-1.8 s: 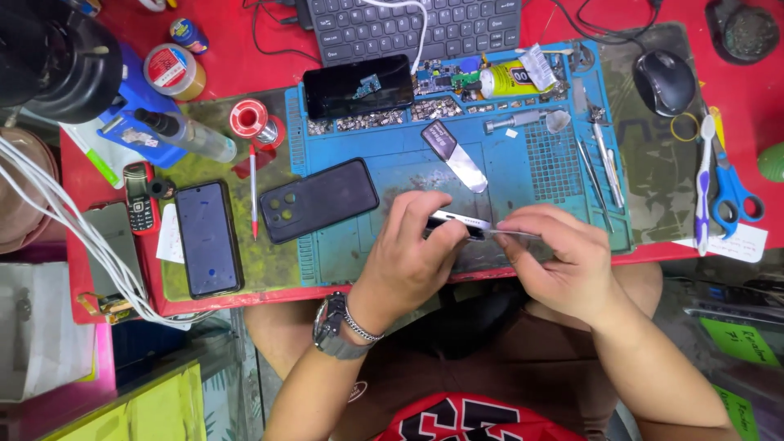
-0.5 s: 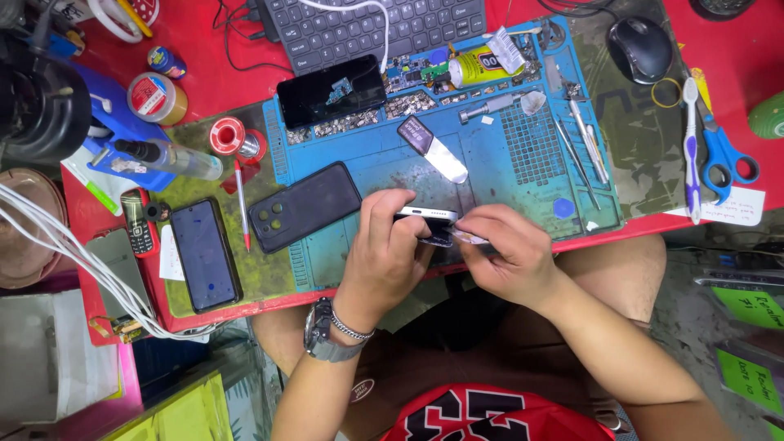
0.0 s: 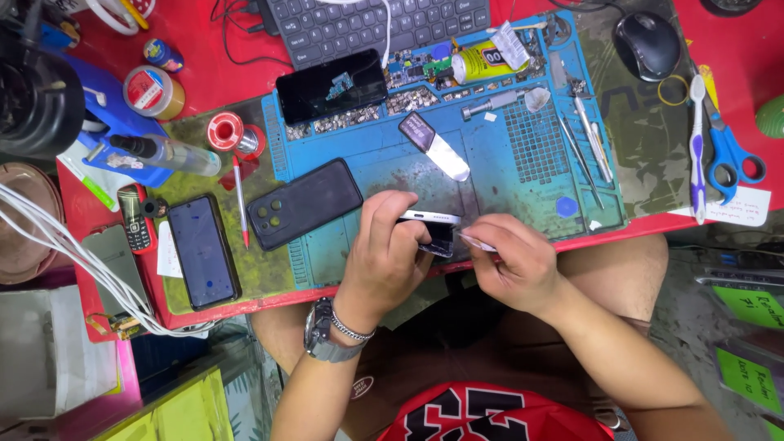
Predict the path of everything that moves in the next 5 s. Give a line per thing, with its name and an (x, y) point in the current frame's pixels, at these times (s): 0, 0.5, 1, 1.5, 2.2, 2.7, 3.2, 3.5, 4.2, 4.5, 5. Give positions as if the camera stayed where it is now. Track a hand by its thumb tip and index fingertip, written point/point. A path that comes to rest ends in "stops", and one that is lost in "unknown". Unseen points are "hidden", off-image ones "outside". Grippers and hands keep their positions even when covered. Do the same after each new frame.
lavender smartphone: (435, 230) (435, 233) (435, 238) (435, 230) (431, 242) (430, 236) (431, 241) (429, 233) (376, 201) (381, 214) (395, 225)
worn white plastic pry card: (478, 243) (477, 245) (469, 245) (469, 238) (472, 244) (471, 242) (468, 245) (464, 240) (454, 226) (424, 254) (440, 268)
left hand: (429, 224)/(420, 237) (426, 225)/(417, 242) (426, 224)/(418, 242) (422, 226)/(416, 243) (410, 231)/(412, 248) (411, 223)/(410, 241) (410, 225)/(408, 246) (413, 222)/(408, 242) (357, 246)/(377, 212) (387, 243)/(362, 241) (422, 251)/(394, 248)
right hand: (469, 232)/(462, 236) (465, 233)/(460, 236) (466, 232)/(457, 229) (465, 235)/(455, 229) (470, 239)/(459, 241) (462, 233)/(455, 234) (462, 235)/(457, 238) (461, 233)/(455, 236) (445, 227)/(442, 225) (419, 248)/(411, 247) (431, 259)/(428, 250)

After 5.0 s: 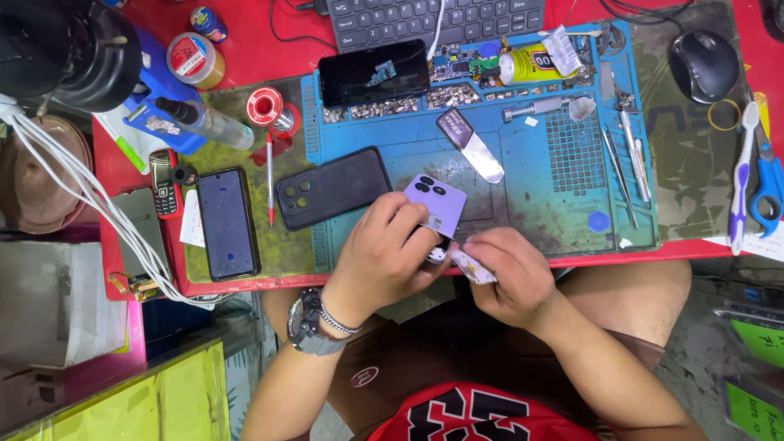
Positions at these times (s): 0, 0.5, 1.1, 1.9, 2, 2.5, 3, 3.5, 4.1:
worn white plastic pry card: (472, 266) (454, 254) (455, 251) (478, 237) (469, 241) (472, 244) (476, 235) (470, 234) (474, 226)
left hand: (456, 246)/(428, 241) (420, 220)/(414, 240) (417, 211)/(416, 234) (428, 208)/(428, 220) (430, 207)/(428, 219) (436, 210)/(431, 219) (436, 207)/(430, 216) (435, 210)/(432, 215) (437, 214)/(433, 211)
right hand: (464, 255)/(462, 246) (461, 246)/(456, 242) (464, 236)/(455, 237) (473, 233)/(466, 235) (470, 230)/(463, 232) (468, 235)/(463, 233) (476, 230)/(468, 229) (474, 229)/(464, 226) (476, 225)/(466, 222)

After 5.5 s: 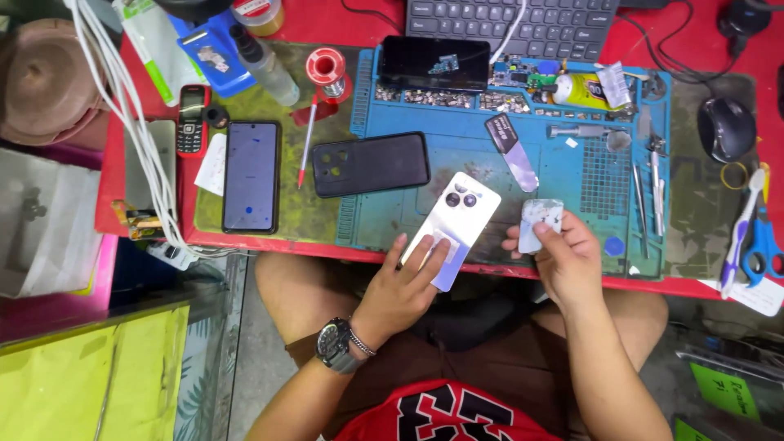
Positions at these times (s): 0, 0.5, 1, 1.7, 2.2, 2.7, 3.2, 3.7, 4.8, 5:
lavender smartphone: (451, 230) (470, 234) (496, 232) (492, 232) (483, 234) (433, 241) (434, 230) (492, 223) stops
worn white plastic pry card: (540, 224) (539, 234) (520, 278) (481, 289) (487, 293) (475, 280) stops
clear spray bottle with black nozzle: (267, 69) (267, 69) (267, 69) (267, 69) (267, 69) (267, 69) (448, 103) (540, 276) (517, 261) (550, 247)
left hand: (435, 273)/(433, 276) (459, 250)/(459, 257) (491, 230)/(482, 245) (492, 240)/(485, 251) (484, 253)/(465, 268) (404, 276)/(403, 279) (398, 267)/(404, 259) (474, 231)/(473, 240) (477, 233)/(470, 248) (469, 241)/(474, 247)
right hand: (539, 225)/(537, 219) (534, 235)/(536, 226) (529, 259)/(536, 258) (511, 269)/(513, 255) (511, 276)/(505, 254) (299, 109)/(299, 44) (459, 77)/(439, 8) (523, 281)/(542, 241) (516, 270)/(511, 235) (541, 256)/(553, 212)

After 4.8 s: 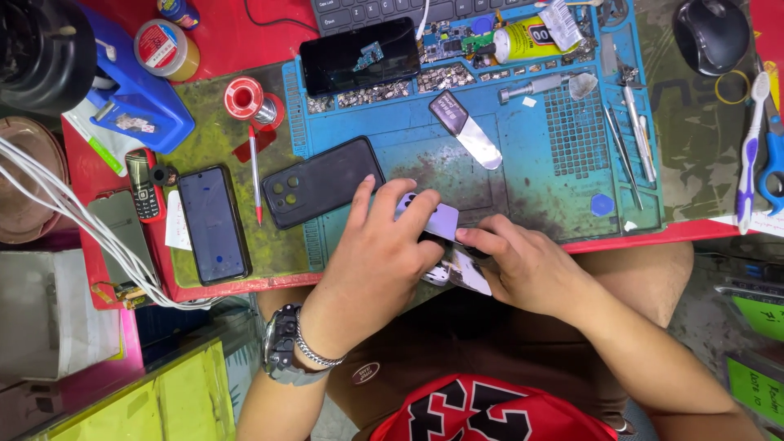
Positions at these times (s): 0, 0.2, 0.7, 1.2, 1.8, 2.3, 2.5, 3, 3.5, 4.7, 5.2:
lavender smartphone: (431, 233) (433, 230) (434, 231) (433, 233) (435, 225) (435, 222) (434, 225) (433, 221) (435, 219) (439, 223) (443, 218)
worn white plastic pry card: (468, 272) (468, 272) (468, 272) (468, 272) (468, 274) (470, 273) (464, 281) (470, 277) (476, 265) (469, 273) (500, 259)
clear spray bottle with black nozzle: (484, 255) (513, 234) (732, 75) (707, 87) stops
left hand: (418, 247)/(414, 265) (413, 256)/(419, 262) (406, 263)/(418, 265) (414, 259)/(421, 261) (433, 241)/(425, 254) (439, 236)/(433, 245) (441, 236)/(428, 248) (439, 233)/(430, 241) (439, 230)/(429, 240) (439, 225)/(432, 234) (438, 218)/(432, 234)
right hand: (490, 261)/(468, 232) (510, 243)/(507, 196) (714, 73)/outside (508, 258)/(510, 225) (466, 262)/(463, 232) (466, 268)/(464, 232) (465, 262)/(462, 230) (464, 260)/(463, 229) (471, 249)/(469, 222) (467, 249)/(464, 221) (491, 249)/(487, 219)

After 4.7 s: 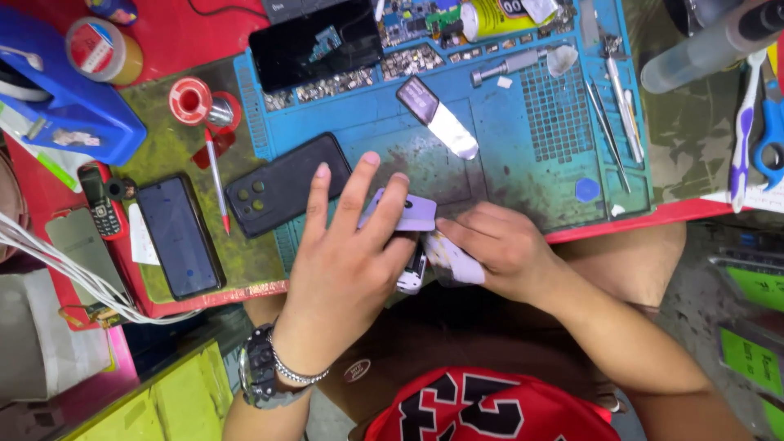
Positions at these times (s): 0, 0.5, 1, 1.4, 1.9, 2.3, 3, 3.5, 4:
lavender smartphone: (403, 228) (407, 223) (405, 227) (406, 226) (402, 232) (372, 250) (331, 234) (397, 229) (408, 265)
worn white plastic pry card: (454, 260) (486, 241) (452, 249) (459, 248) (477, 240) (516, 214) (511, 202) (533, 202) (493, 256)
left hand: (404, 231)/(397, 241) (401, 225)/(397, 241) (402, 228)/(406, 226) (403, 228)/(404, 229) (399, 232)/(391, 247) (335, 293)/(354, 281) (325, 241)/(318, 262) (400, 245)/(403, 243) (415, 259)/(408, 235)
right hand: (442, 247)/(436, 218) (466, 249)/(460, 215) (441, 244)/(437, 215) (447, 247)/(443, 215) (468, 229)/(454, 211) (499, 205)/(496, 195) (498, 216)/(532, 158) (523, 208)/(527, 196) (460, 248)/(473, 246)

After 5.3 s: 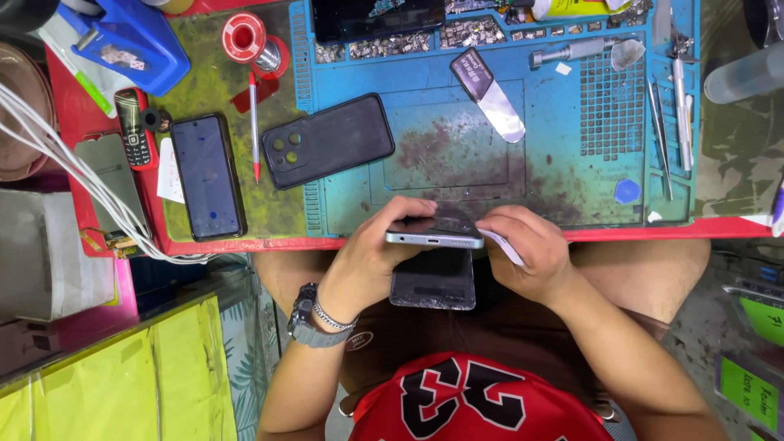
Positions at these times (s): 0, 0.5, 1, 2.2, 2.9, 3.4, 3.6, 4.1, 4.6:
left hand: (437, 245)/(435, 217) (440, 250)/(436, 218) (436, 249)/(433, 222) (441, 264)/(436, 243) (437, 258)/(435, 239) (438, 251)/(438, 226) (436, 256)/(435, 227) (439, 259)/(435, 225) (440, 261)/(434, 227)

